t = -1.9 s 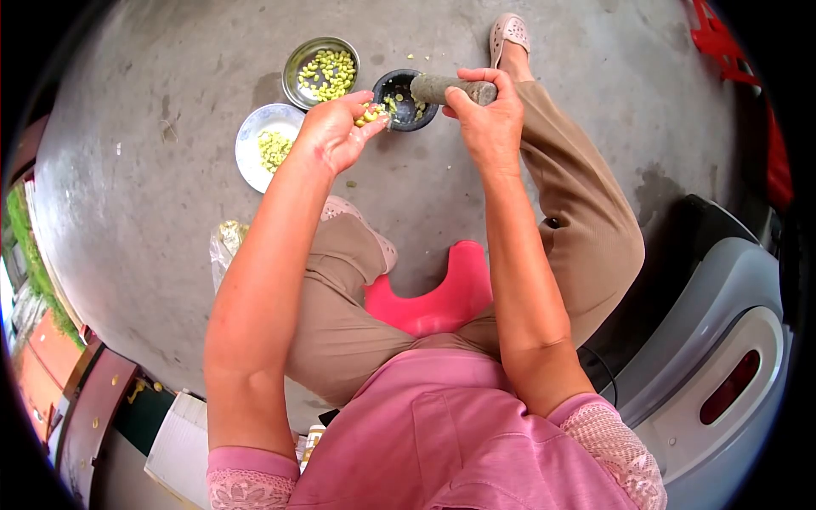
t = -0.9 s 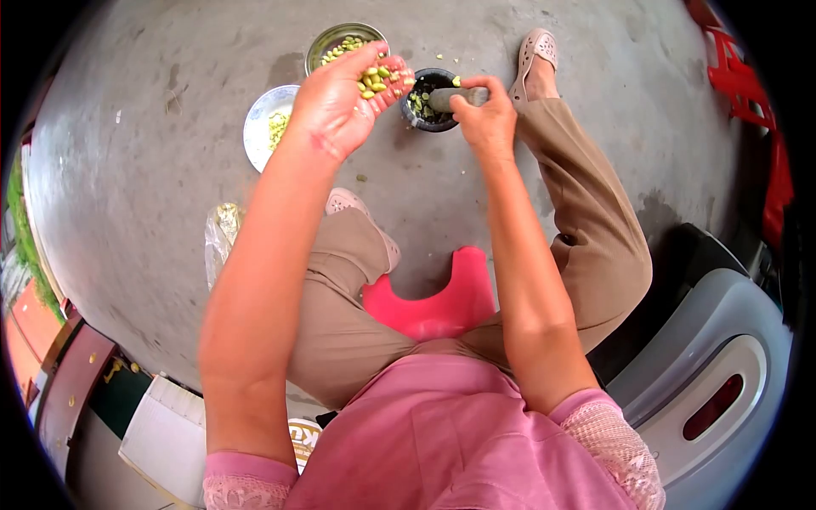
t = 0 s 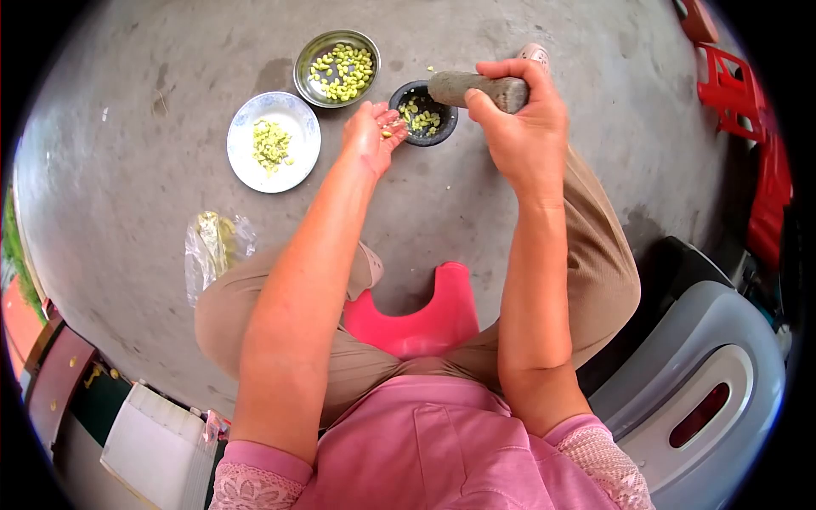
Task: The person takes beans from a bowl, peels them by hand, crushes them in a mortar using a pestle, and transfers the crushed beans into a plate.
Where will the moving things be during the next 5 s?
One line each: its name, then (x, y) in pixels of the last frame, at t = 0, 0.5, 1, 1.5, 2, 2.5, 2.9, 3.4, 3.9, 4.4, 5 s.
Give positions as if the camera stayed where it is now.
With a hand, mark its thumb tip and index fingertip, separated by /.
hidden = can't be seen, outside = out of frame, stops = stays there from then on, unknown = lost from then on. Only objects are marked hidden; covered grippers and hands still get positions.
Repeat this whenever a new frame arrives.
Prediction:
gray stone pestle: (477, 91) (460, 104) (477, 91) (444, 109) (440, 103) (444, 108) (456, 105) (460, 99) (458, 96) (446, 97) (451, 100)
left hand: (368, 97)/(388, 106) (390, 101)/(395, 103) (387, 98)/(400, 104) (367, 101)/(382, 105) (379, 102)/(385, 101) (381, 96)/(394, 99) (393, 102)/(391, 89) (378, 86)/(398, 96) (385, 92)/(390, 95) (374, 102)/(379, 100) (383, 105)/(387, 110)
right hand: (478, 93)/(491, 77) (462, 103)/(472, 89) (479, 95)/(492, 76) (447, 109)/(457, 96) (442, 103)/(451, 91) (445, 105)/(456, 93) (458, 105)/(469, 93) (459, 100)/(470, 86) (458, 98)/(470, 82) (447, 98)/(457, 85) (448, 98)/(461, 84)

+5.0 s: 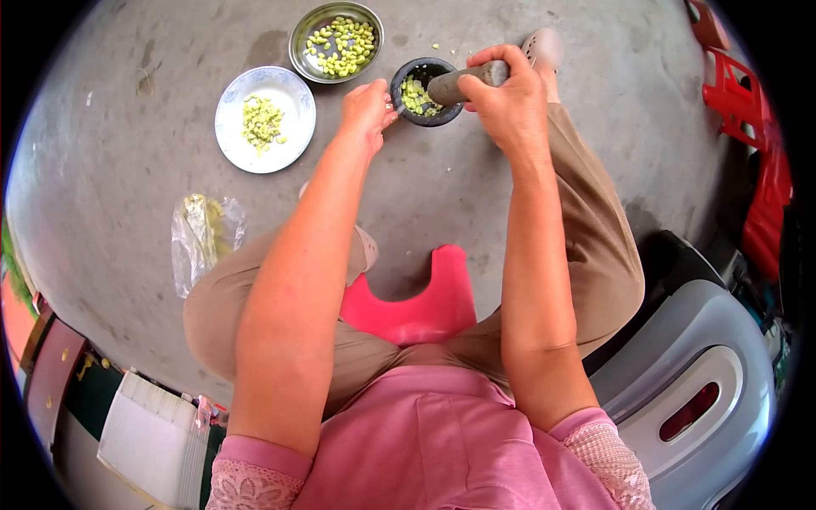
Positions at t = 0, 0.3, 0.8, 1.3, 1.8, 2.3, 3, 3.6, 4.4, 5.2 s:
gray stone pestle: (467, 82) (446, 86) (441, 89) (440, 83) (441, 85) (440, 84) (440, 83) (440, 83) (503, 87) (441, 91)
handful of green beans: hidden hidden (331, 43) (342, 25) (329, 45) (325, 43) (317, 40) (322, 43) (408, 101) (386, 102)
left hand: (387, 82)/(391, 87) (387, 82)/(391, 86) (323, 72)/(319, 64) (371, 47)/(360, 21) (338, 40)/(335, 33) (323, 21)/(332, 24) (313, 24)/(322, 21) (309, 28)/(319, 20) (413, 72)/(421, 77) (391, 68)/(390, 69)
right hand: (464, 79)/(478, 65) (445, 87)/(455, 75) (443, 90)/(454, 78) (443, 83)/(455, 72) (443, 83)/(455, 72) (442, 82)/(455, 71) (443, 81)/(456, 71) (442, 82)/(453, 71) (510, 85)/(523, 74) (438, 89)/(449, 78)

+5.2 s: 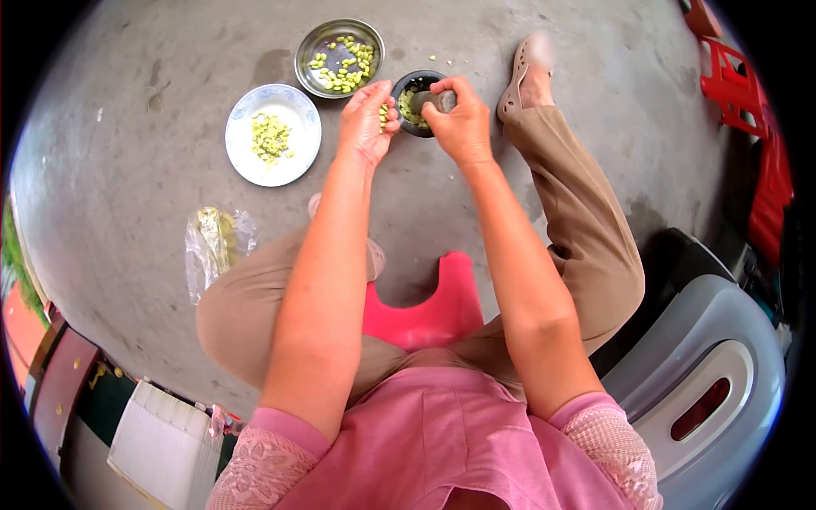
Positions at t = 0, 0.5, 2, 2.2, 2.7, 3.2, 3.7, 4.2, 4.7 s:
gray stone pestle: (435, 102) (473, 89) (477, 76) (463, 81) (464, 86) (468, 81) (431, 101) (466, 83) (442, 86)
handful of green beans: (384, 115) (409, 119) (401, 114) (378, 112) (381, 112) (405, 125) (384, 115) (412, 128) (359, 105)
left hand: (387, 83)/(387, 84) (413, 97)/(419, 102) (399, 89)/(411, 97) (362, 85)/(382, 85) (378, 87)/(385, 86) (406, 97)/(419, 96) (378, 89)/(388, 86) (414, 100)/(419, 95) (348, 81)/(362, 81)
right hand: (432, 100)/(442, 89) (476, 88)/(485, 75) (479, 71)/(489, 62) (465, 80)/(475, 66) (463, 87)/(473, 74) (468, 80)/(476, 68) (428, 100)/(437, 86) (468, 81)/(476, 68) (439, 87)/(449, 71)

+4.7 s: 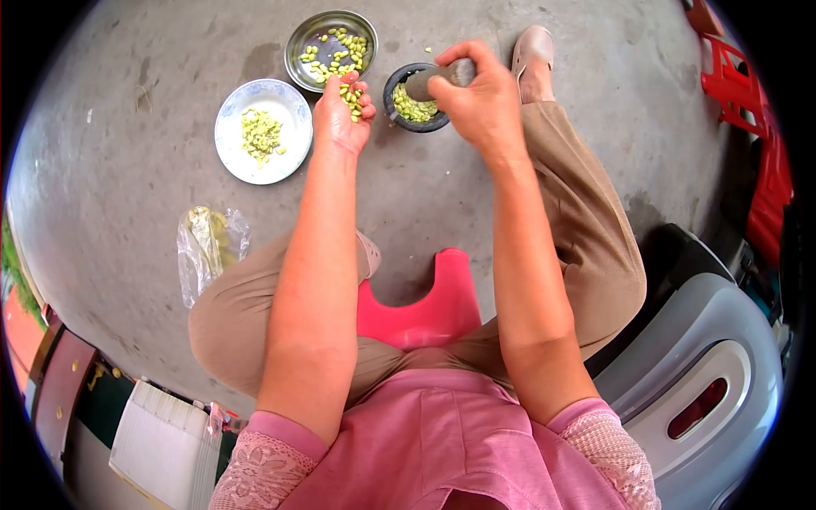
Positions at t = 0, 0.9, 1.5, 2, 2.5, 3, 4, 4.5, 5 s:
gray stone pestle: (440, 80) (468, 81) (448, 81) (451, 80) (473, 69) (476, 67) (439, 90) (482, 72) (431, 87)
handful of green beans: (352, 99) (377, 109) (375, 107) (373, 96) (406, 121) (408, 115) (376, 105) (405, 110) (377, 106)
left hand: (340, 75)/(355, 75) (374, 83)/(385, 80) (369, 79)/(381, 78) (368, 81)/(369, 73) (409, 97)/(415, 90) (412, 87)/(422, 92) (369, 78)/(377, 79) (402, 86)/(406, 78) (376, 81)/(384, 77)
right hand: (437, 81)/(447, 64) (470, 77)/(480, 64) (446, 81)/(457, 67) (449, 78)/(457, 61) (477, 62)/(485, 52) (475, 57)/(483, 41) (441, 86)/(454, 76) (488, 63)/(498, 54) (429, 88)/(439, 78)

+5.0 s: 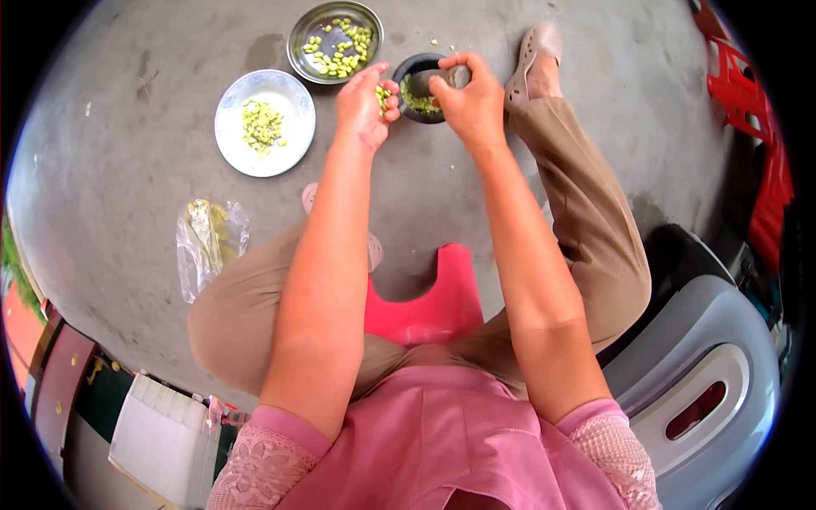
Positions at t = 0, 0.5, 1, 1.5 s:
gray stone pestle: (439, 80) (445, 82) (443, 89) (489, 73)
handful of green beans: (383, 98) (384, 85) (383, 86) (404, 103)
left hand: (381, 73)/(390, 69) (380, 71)/(381, 60) (378, 69)/(379, 61) (408, 75)/(414, 77)
right hand: (437, 81)/(447, 71) (444, 81)/(456, 69) (446, 82)/(454, 73) (496, 64)/(505, 53)

